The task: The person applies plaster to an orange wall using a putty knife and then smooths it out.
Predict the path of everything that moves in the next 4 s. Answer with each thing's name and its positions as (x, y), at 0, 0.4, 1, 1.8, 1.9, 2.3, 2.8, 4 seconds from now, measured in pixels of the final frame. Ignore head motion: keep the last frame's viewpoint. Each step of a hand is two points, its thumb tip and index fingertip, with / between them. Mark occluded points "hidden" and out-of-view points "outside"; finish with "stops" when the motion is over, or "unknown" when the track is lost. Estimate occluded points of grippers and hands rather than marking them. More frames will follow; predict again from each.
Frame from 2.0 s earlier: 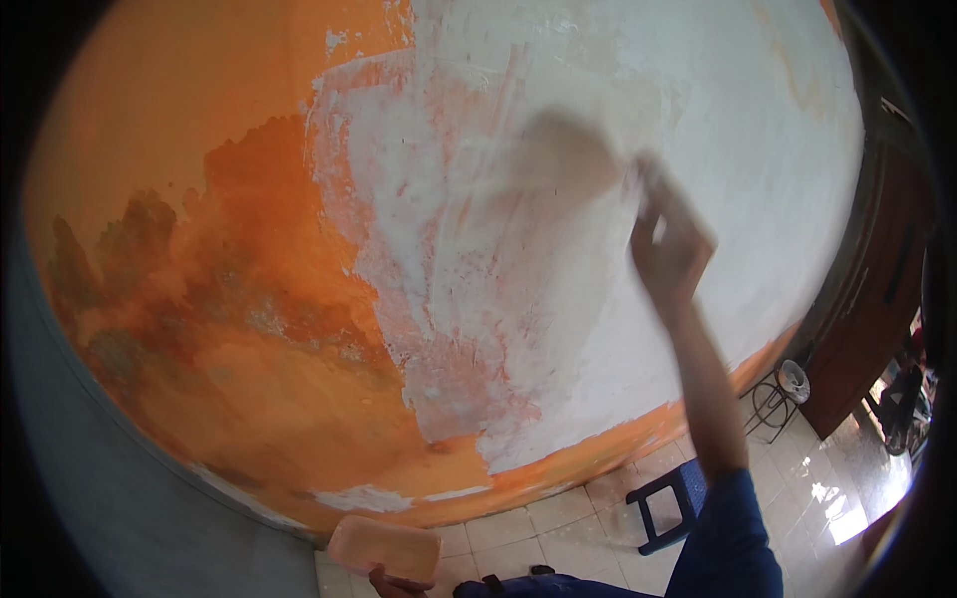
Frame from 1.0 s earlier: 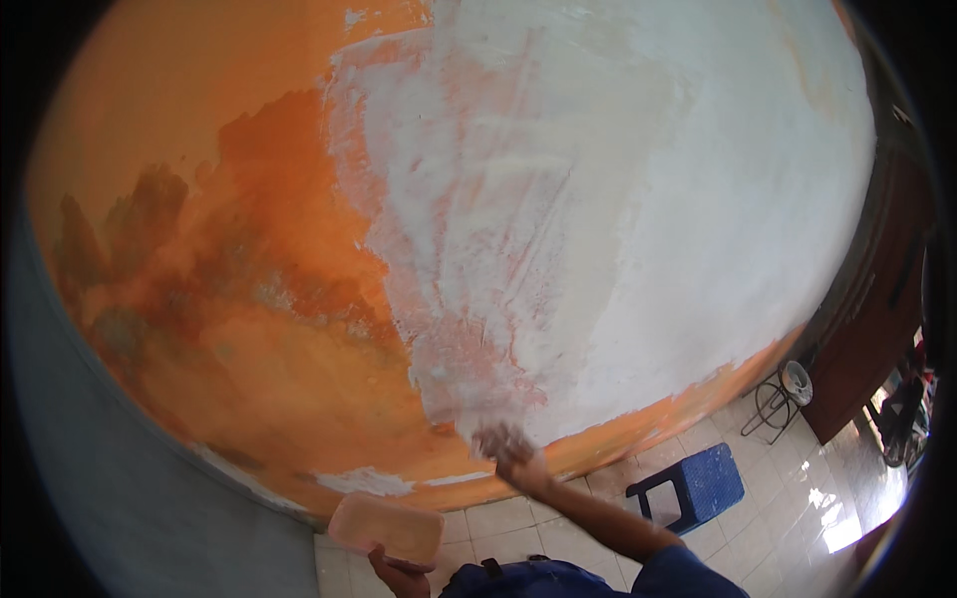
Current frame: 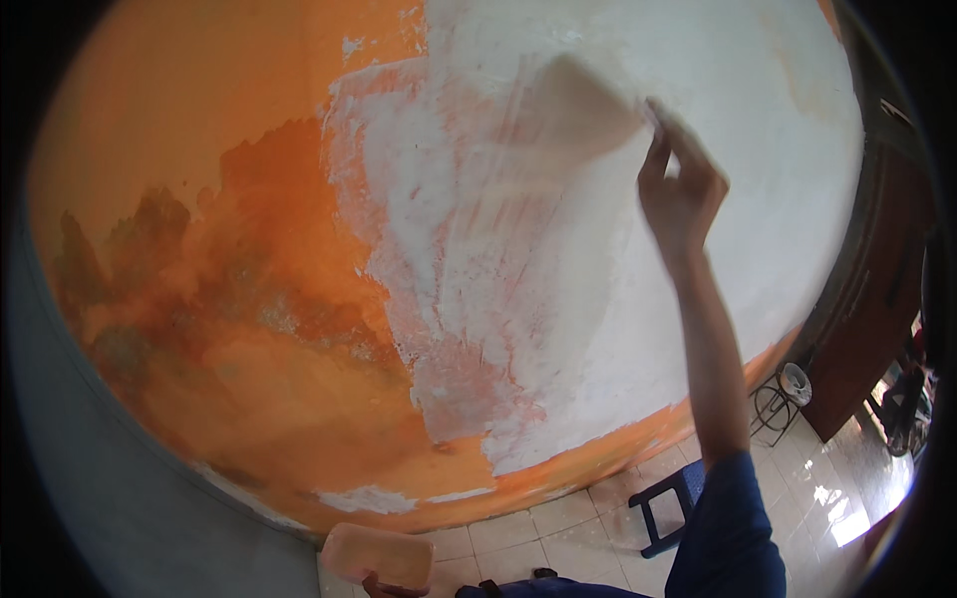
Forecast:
flat putty knife: (640, 105) (488, 414) (514, 395) (499, 352) (619, 87) (456, 344) outside outside
peach plastic tub: (378, 556) (387, 549) (401, 548) (377, 553) (370, 558) (381, 548) (384, 544) (366, 549)
left hand: (368, 571)/(385, 563) (374, 564)/(394, 557) (386, 566)/(406, 560) (365, 569)/(386, 562) (363, 568)/(384, 561) (371, 562)/(392, 562) (370, 559)/(392, 558) (357, 561)/(379, 565)
right hand: (653, 154)/(639, 122) (525, 416)/(505, 396) (544, 389)/(532, 369) (530, 361)/(519, 329) (640, 167)/(623, 142) (490, 377)/(470, 354) (627, 36)/(613, 15) outside

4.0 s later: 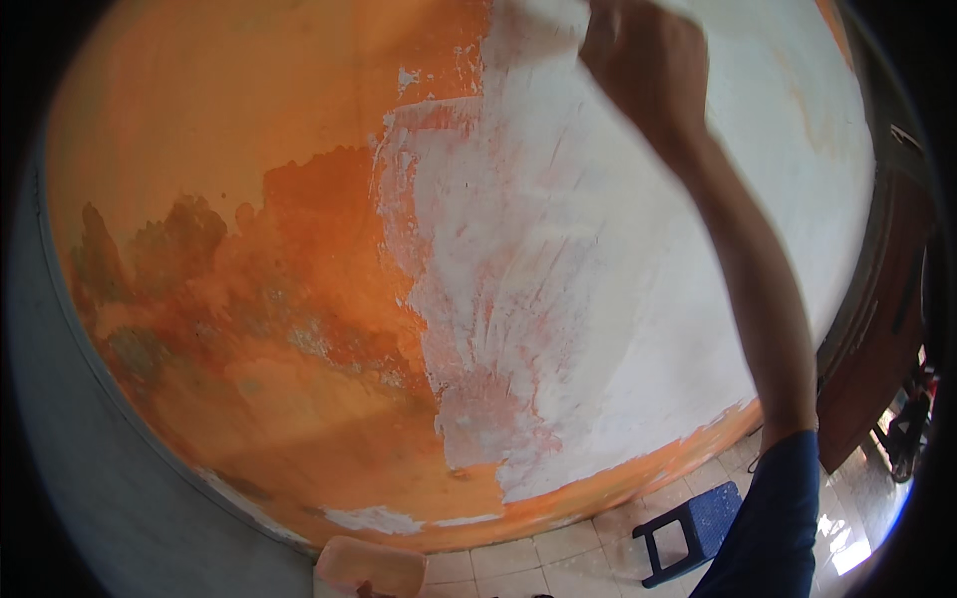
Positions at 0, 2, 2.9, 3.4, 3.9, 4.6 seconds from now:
flat putty knife: (576, 4) (518, 284) (475, 383) (451, 438) outside hidden
peach plastic tub: (371, 570) (387, 562) (397, 545) (384, 555) (391, 541) hidden
left hand: (361, 581)/(383, 586) (381, 576)/(393, 576) (390, 565)/(405, 570) (375, 576)/(393, 581) (382, 569)/(398, 575) (366, 579)/(383, 593)
right hand: (588, 35)/(572, 19) (556, 329)/(544, 294) outside (493, 442)/(477, 433) outside outside

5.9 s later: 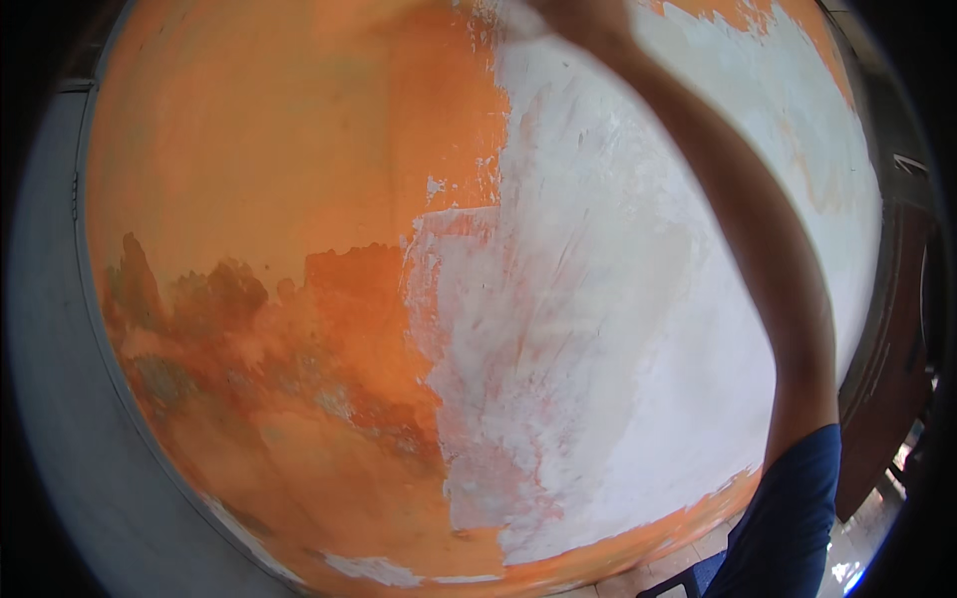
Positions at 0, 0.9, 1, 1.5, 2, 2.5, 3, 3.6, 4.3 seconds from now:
flat putty knife: (508, 9) (614, 30) (505, 144) (644, 29) (548, 55) (448, 200) (630, 35) (657, 28) (646, 18)
right hand: outside (628, 55)/(616, 44) (569, 176)/(542, 158) (651, 29)/(646, 30) (605, 118)/(583, 97) (505, 226)/(483, 205) (640, 62)/(636, 61) (656, 29)/(653, 29) (655, 61)/(649, 48)

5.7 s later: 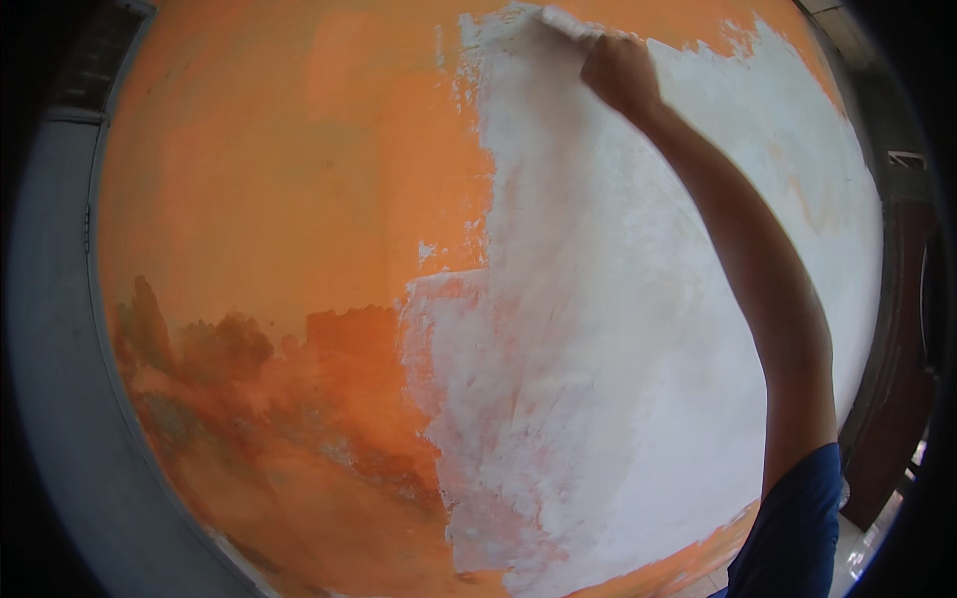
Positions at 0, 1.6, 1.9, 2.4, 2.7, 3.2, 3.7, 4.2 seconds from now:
flat putty knife: (568, 27) (477, 374) (589, 37) (432, 413) (642, 162) (514, 441) (476, 553) (542, 479)
right hand: (588, 65)/(582, 60) (526, 400)/(489, 379) (606, 57)/(603, 54) (496, 428)/(457, 407) (655, 205)/(650, 178) (563, 461)/(537, 437) (511, 567)/(493, 552) (548, 509)/(541, 495)

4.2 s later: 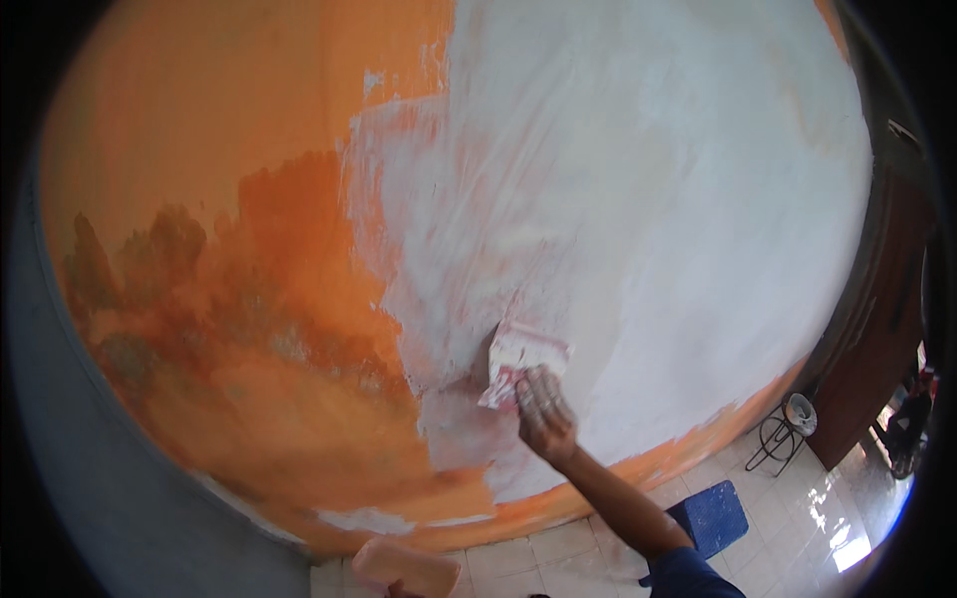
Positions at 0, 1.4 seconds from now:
flat putty knife: (523, 363) (477, 399)
left hand: (394, 576)/(411, 589) (389, 582)/(388, 569)

